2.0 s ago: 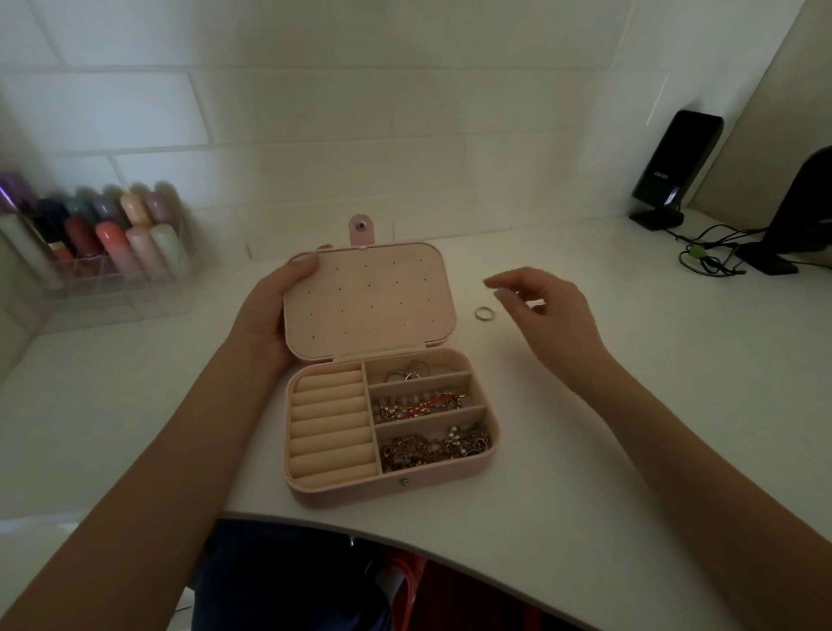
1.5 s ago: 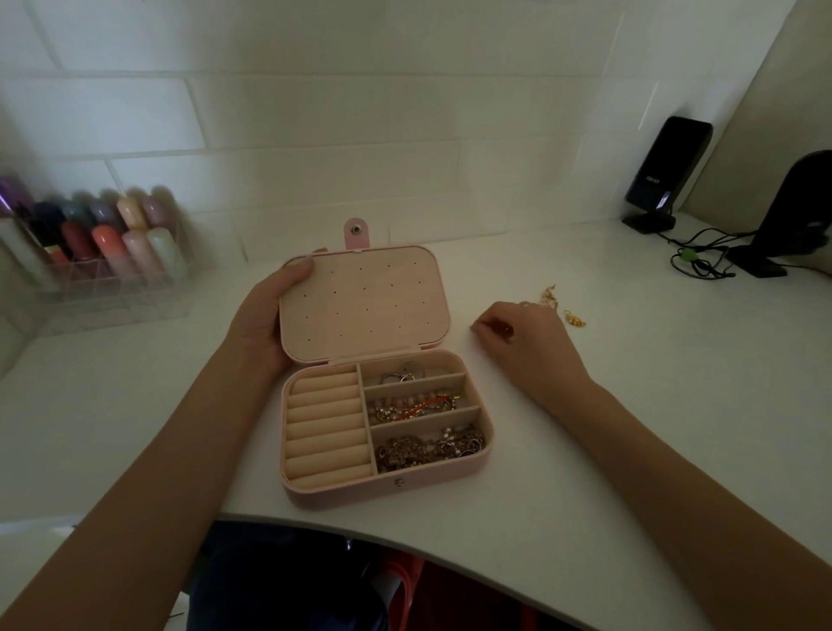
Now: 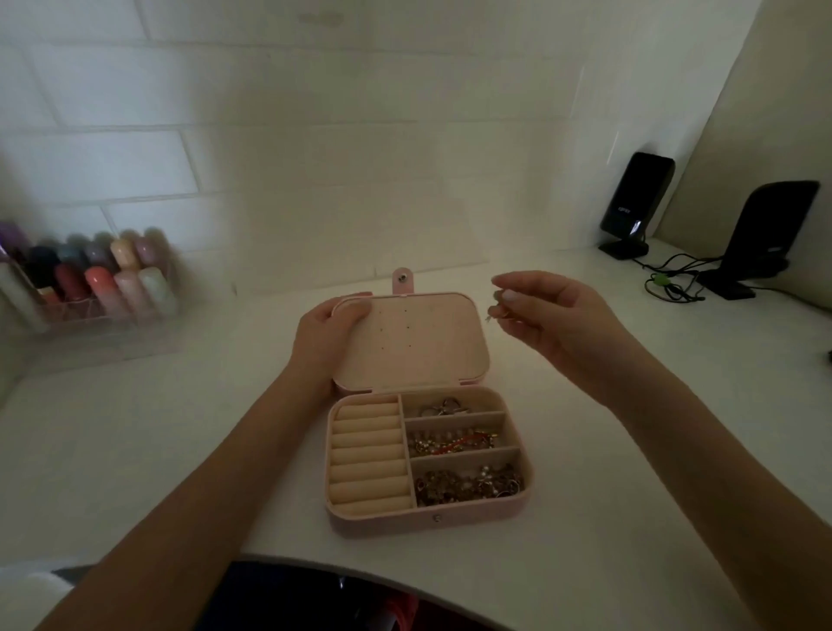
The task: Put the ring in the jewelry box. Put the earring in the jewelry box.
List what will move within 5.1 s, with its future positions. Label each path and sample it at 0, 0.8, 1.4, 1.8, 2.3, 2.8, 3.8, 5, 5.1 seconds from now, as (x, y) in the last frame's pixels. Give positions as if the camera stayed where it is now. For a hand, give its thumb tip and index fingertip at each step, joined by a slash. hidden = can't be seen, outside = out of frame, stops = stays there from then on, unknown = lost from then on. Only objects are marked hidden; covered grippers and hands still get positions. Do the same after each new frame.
pink jewelry box: (421, 416) (433, 430) stops
gold dangling earring: (495, 310) (440, 358) (456, 350) (450, 351) (419, 370) (425, 371) (370, 416) (364, 429) (364, 429)
left hand: (363, 302)/(371, 294) (431, 372)/(434, 360) (465, 359)/(457, 362) (446, 357)/(447, 353) (409, 359)/(432, 347) (409, 367)/(415, 358) (358, 405)/(361, 398) (332, 394)/(371, 388) (340, 380)/(375, 379)
right hand: (507, 300)/(494, 285) (446, 364)/(440, 337) (461, 349)/(461, 329) (450, 351)/(451, 330) (426, 364)/(420, 380) (433, 383)/(438, 372) (376, 416)/(362, 412) (479, 332)/(470, 327) (537, 309)/(527, 304)

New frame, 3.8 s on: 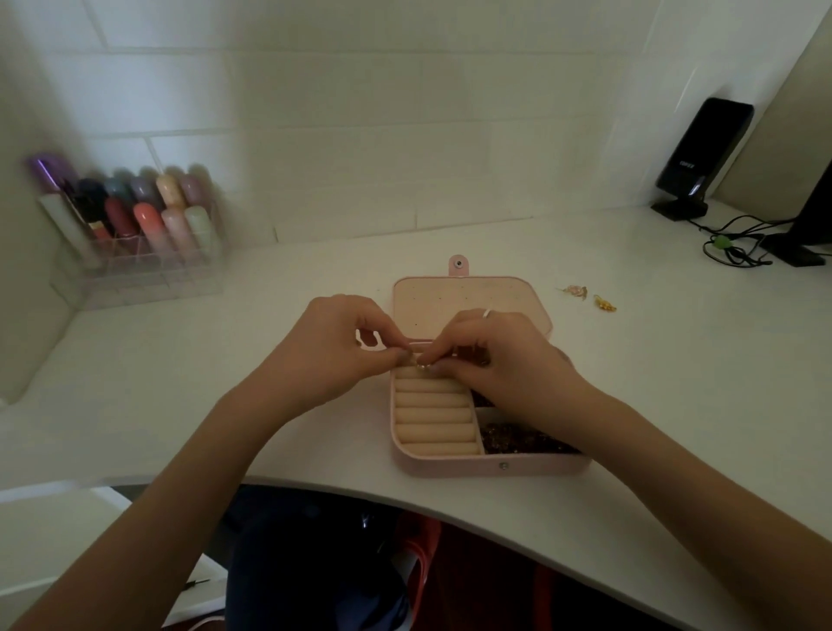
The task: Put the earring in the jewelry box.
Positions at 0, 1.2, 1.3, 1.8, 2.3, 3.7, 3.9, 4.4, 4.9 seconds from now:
gold dangling earring: (575, 291) (575, 291) (575, 291) (558, 293) (518, 290) (473, 341) (461, 353) (461, 361) (459, 363)
left hand: (410, 351)/(412, 345) (385, 339)/(423, 335) (393, 326)/(428, 326) (453, 309)/(480, 316) (504, 275)/(513, 244) (452, 337)/(449, 321) (433, 350)/(442, 343) (435, 360)/(449, 352) (430, 353)/(447, 342)
right hand: (429, 363)/(415, 359) (538, 283)/(529, 278) (597, 263)/(587, 258) (569, 286)/(562, 289) (519, 280)/(505, 293) (487, 334)/(478, 328) (479, 351)/(468, 349) (474, 359)/(465, 355) (471, 363)/(464, 358)

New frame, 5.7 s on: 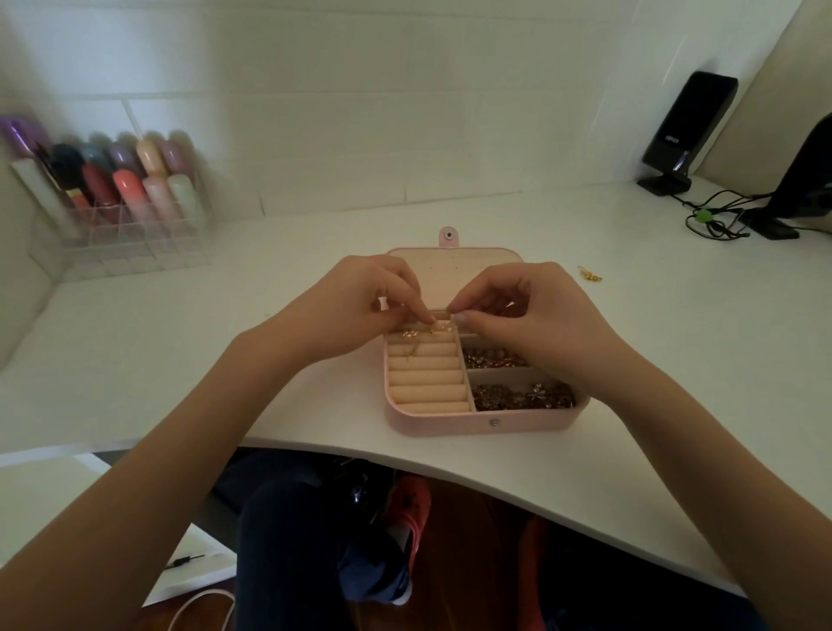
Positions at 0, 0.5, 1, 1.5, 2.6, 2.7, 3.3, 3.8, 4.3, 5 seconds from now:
gold dangling earring: (442, 325) (432, 341) (431, 350) stops
yellow-gold leaf earring: (590, 275) (590, 275) hidden hidden (464, 318) (455, 322) (424, 351) (419, 362) (416, 381) (427, 391)
left hand: (411, 317)/(437, 318) (395, 308)/(422, 320) (390, 310)/(422, 316) (396, 301)/(423, 309) (462, 303)/(469, 295) (447, 316)/(457, 311) (414, 320)/(428, 326) (404, 359)/(417, 357) (397, 373)/(409, 374) (393, 381)/(398, 361)
right hand: (453, 318)/(449, 313) (438, 345)/(436, 337) (480, 291)/(481, 288) (585, 273)/(580, 268) (467, 321)/(464, 298) (458, 337)/(454, 306) (420, 344)/(423, 343) (428, 373)/(423, 369) (426, 382)/(413, 382) (465, 343)/(449, 336)

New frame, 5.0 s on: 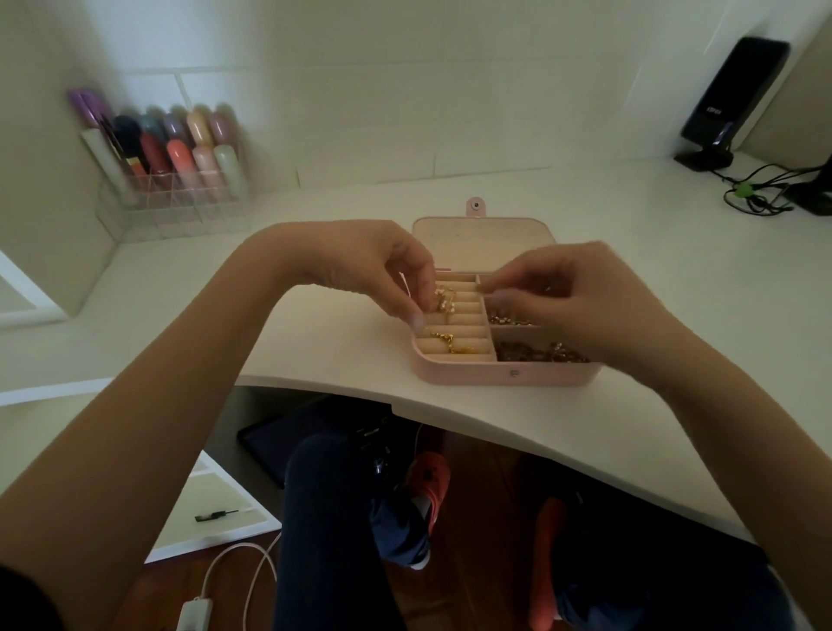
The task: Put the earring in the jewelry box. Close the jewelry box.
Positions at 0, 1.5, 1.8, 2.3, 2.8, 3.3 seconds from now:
pink jewelry box: (495, 304) (498, 273) (496, 274) (493, 271) (488, 261) (366, 202)
left hand: (419, 332)/(424, 314) (459, 270)/(446, 206) (464, 320)/(441, 211) (464, 323)/(445, 213) (457, 315)/(429, 207) (333, 215)/(332, 198)
right hand: (488, 296)/(474, 289) (544, 245)/(520, 211) (518, 291)/(501, 229) (490, 313)/(496, 230) (497, 301)/(565, 215) (403, 221)/(421, 170)

